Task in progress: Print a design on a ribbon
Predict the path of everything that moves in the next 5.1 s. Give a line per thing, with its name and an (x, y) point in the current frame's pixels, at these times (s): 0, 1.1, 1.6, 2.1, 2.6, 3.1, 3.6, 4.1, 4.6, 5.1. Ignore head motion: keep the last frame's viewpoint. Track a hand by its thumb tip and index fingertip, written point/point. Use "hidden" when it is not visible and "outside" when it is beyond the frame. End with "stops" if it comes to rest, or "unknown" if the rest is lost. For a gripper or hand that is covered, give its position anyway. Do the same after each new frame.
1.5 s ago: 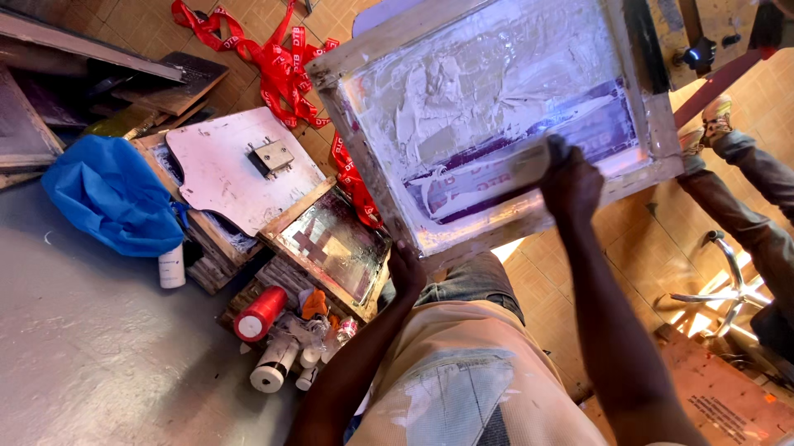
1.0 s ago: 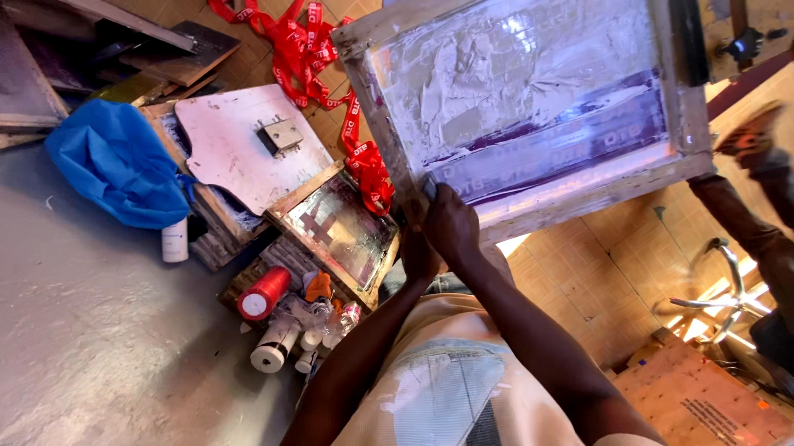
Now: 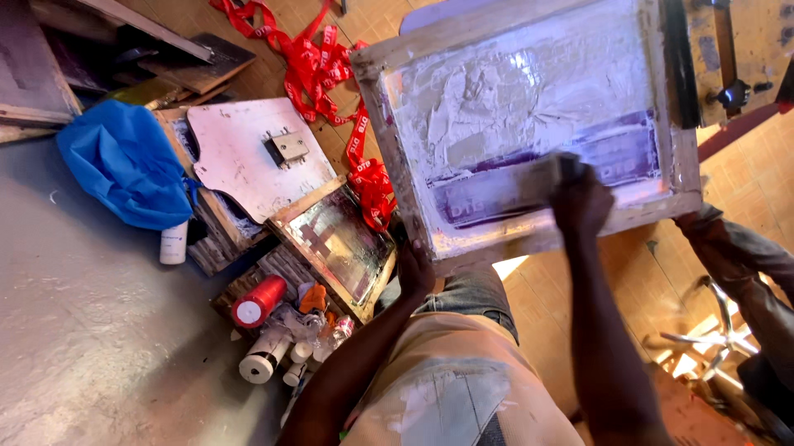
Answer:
wooden screen printing frame: (524, 118) (523, 124) (549, 129) (747, 233) (664, 238) (676, 164) outside stops
small black-handled squeegee: (548, 176) (668, 74) (695, 71) hidden hidden hidden hidden hidden hidden hidden
red satin ribbon: hidden hidden hidden hidden hidden (578, 231) (578, 197) (589, 195) (598, 206) (520, 203)
left hand: (417, 242)/(420, 241) (413, 242)/(413, 233) (412, 249)/(415, 254) (469, 308)/(459, 323) (443, 230)/(448, 236) (442, 227)/(447, 230) (440, 230)/(443, 226) (444, 229)/(442, 232) (396, 233)/(404, 229) (304, 259)/(304, 258)
right hand: (567, 184)/(577, 180) (656, 75)/(672, 62) (590, 170)/(597, 161) (638, 301)/(644, 301) (654, 268)/(680, 263) (709, 240)/(718, 234) (704, 157)/(664, 163) (717, 151)/(719, 163) outside (689, 154)/(699, 153)

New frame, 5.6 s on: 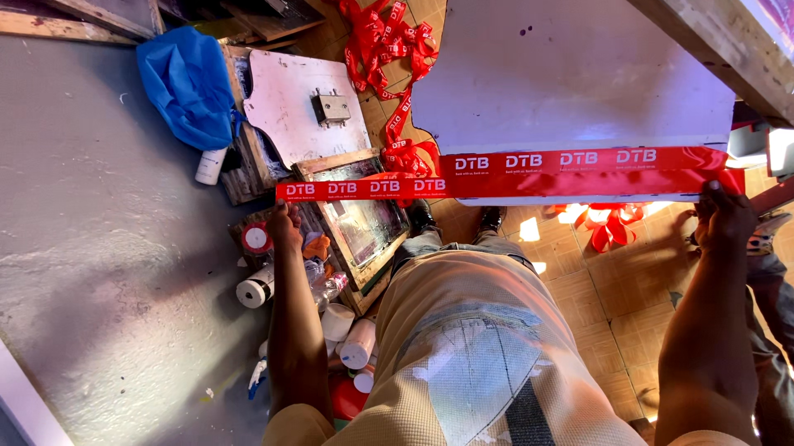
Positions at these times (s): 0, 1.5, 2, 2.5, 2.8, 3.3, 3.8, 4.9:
red satin ribbon: (509, 185) (522, 187) (518, 189) (524, 191) (535, 190) (569, 188) (570, 191) (575, 194)
left hand: (283, 201)/(286, 200) (288, 198)/(292, 199) (288, 195)/(291, 195) (288, 190)/(292, 191) (332, 193)/(338, 186) (464, 208)/(468, 196) (421, 170)/(430, 176) (442, 180)/(442, 181)
right hand: (706, 181)/(715, 189) (706, 180)/(716, 188) (705, 184)/(715, 187) (703, 188)/(720, 190) (682, 178)/(708, 186) (582, 205)/(597, 186) (730, 155)/(707, 170) (741, 181)/(743, 181)

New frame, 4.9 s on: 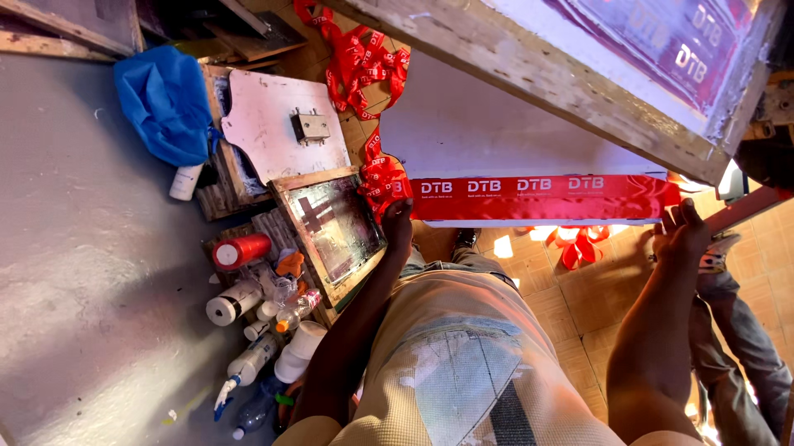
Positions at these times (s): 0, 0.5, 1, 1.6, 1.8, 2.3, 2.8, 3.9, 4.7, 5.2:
red satin ribbon: (536, 187) (535, 197) (523, 197) (496, 195) (482, 194) (473, 193) (472, 186) (478, 188) (474, 182) (509, 175)
left hand: (410, 199)/(410, 200) (465, 224)/(463, 230) (379, 218)/(381, 212) (304, 202)/(309, 197) (282, 196)/(281, 195) (247, 199)/(253, 195) (252, 200)/(252, 193) (256, 205)/(261, 204) (258, 201)/(263, 200) (404, 199)/(401, 181)
right hand: (680, 204)/(682, 205) (625, 218)/(570, 216) (680, 196)/(666, 191) (720, 196)/(724, 182) (708, 195)/(717, 190) (658, 190)/(665, 194) (670, 196)/(678, 198) (658, 193)/(665, 207) (660, 189)/(668, 199) (498, 202)/(500, 194)

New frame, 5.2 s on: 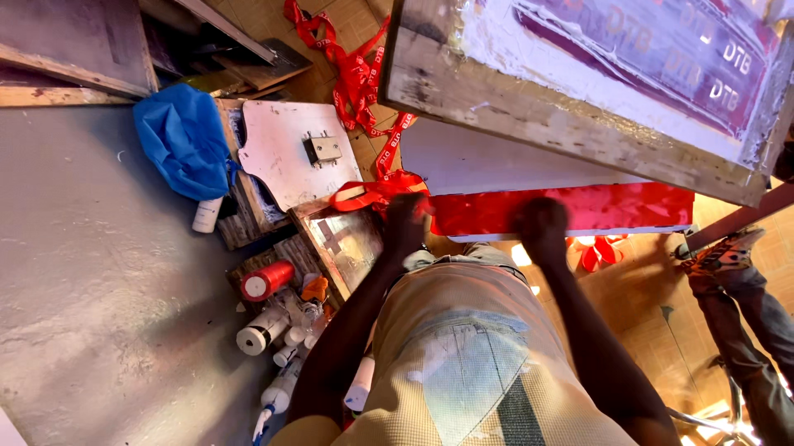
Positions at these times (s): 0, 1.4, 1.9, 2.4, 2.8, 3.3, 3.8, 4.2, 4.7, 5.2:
wooden screen printing frame: (602, 74) (585, 33) (571, 103) (533, 148) (532, 152) (535, 158) (526, 158) stops
small black-handled squeegee: hidden outside outside (696, 108) (664, 123) (567, 112) (554, 149) (666, 213) (536, 208) (620, 203)
left hand: (428, 217)/(424, 199) (434, 207)/(451, 215) (414, 232)/(413, 228) (402, 250)/(402, 263) (405, 241)/(409, 245) stops
right hand: (524, 214)/(525, 205) (668, 169)/(670, 169) (669, 282)/(657, 265) (687, 120)/(717, 110) (658, 132)/(686, 123) (588, 120)/(603, 120) (581, 149)/(592, 137) (676, 203)/(693, 186) (560, 220)/(568, 207) (640, 207)/(657, 210)

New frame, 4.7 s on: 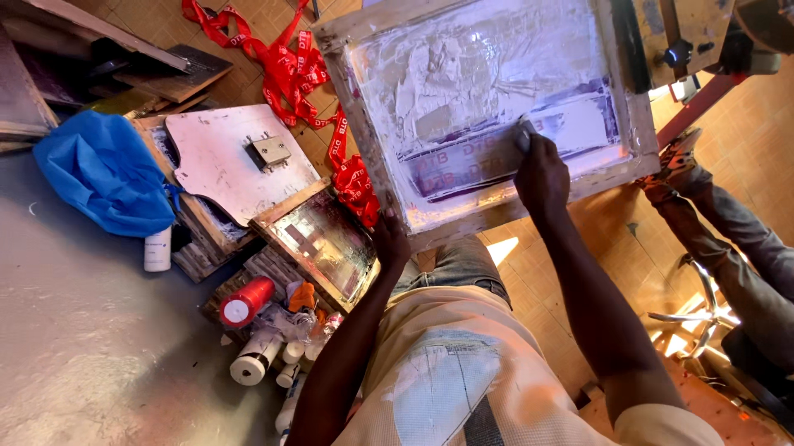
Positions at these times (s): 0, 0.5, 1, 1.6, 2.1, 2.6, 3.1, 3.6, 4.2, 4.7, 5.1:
wooden screen printing frame: (484, 105) (480, 103) (481, 95) (487, 102) (488, 102) (497, 99) (485, 101) (493, 94) (517, 83) (587, 86) (604, 83)
small black-handled squeegee: (524, 136) (593, 118) (402, 176) (602, 115) (523, 138) (399, 180) (564, 98) (604, 48) (673, 15) (673, 15) hidden
left hand: (389, 209)/(396, 216) (388, 209)/(395, 219) (397, 212)/(396, 220) (388, 211)/(395, 217) (386, 206)/(396, 221) (408, 220)/(401, 226) (389, 209)/(396, 216) (387, 211)/(391, 227) (393, 217)/(390, 252) (424, 195)/(405, 206) (418, 213)/(425, 224)
right hand: (535, 154)/(539, 139) (602, 125)/(617, 123) (428, 193)/(432, 183) (607, 114)/(628, 112) (540, 141)/(546, 142) (415, 191)/(419, 185) (561, 104)/(582, 93) (604, 43)/(623, 34) (511, 237)/(515, 234) (616, 196)/(622, 201) (632, 176)/(649, 173)

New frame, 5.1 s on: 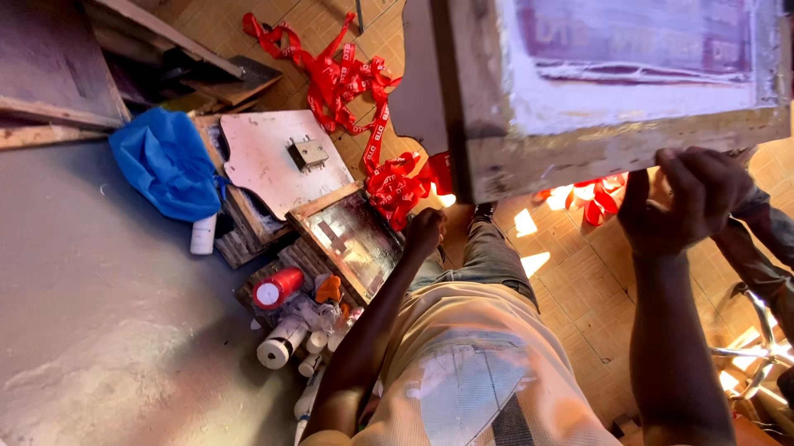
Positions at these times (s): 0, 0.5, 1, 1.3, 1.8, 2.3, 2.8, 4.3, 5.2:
wooden screen printing frame: (620, 74) (607, 25) outside outside outside outside outside hidden hidden
red satin ribbon: (443, 183) (443, 183) (554, 159) (558, 157) (571, 150) (572, 151) (507, 176) stops
left hand: (440, 210)/(446, 221) (448, 195)/(456, 203) (440, 198)/(445, 196) (441, 196)/(442, 194) (464, 181)/(470, 187) (373, 208)/(375, 206) (307, 241)/(308, 238) (286, 243)/(292, 240) (292, 241)/(294, 238)
right hand: (645, 163)/(662, 159) (684, 110)/(685, 117) (682, 125)/(686, 141) (704, 111)/(694, 107) (709, 100)/(712, 99) (770, 98)/(775, 95) (682, 121)/(689, 124) (682, 125)/(688, 131) (683, 126)/(700, 140)

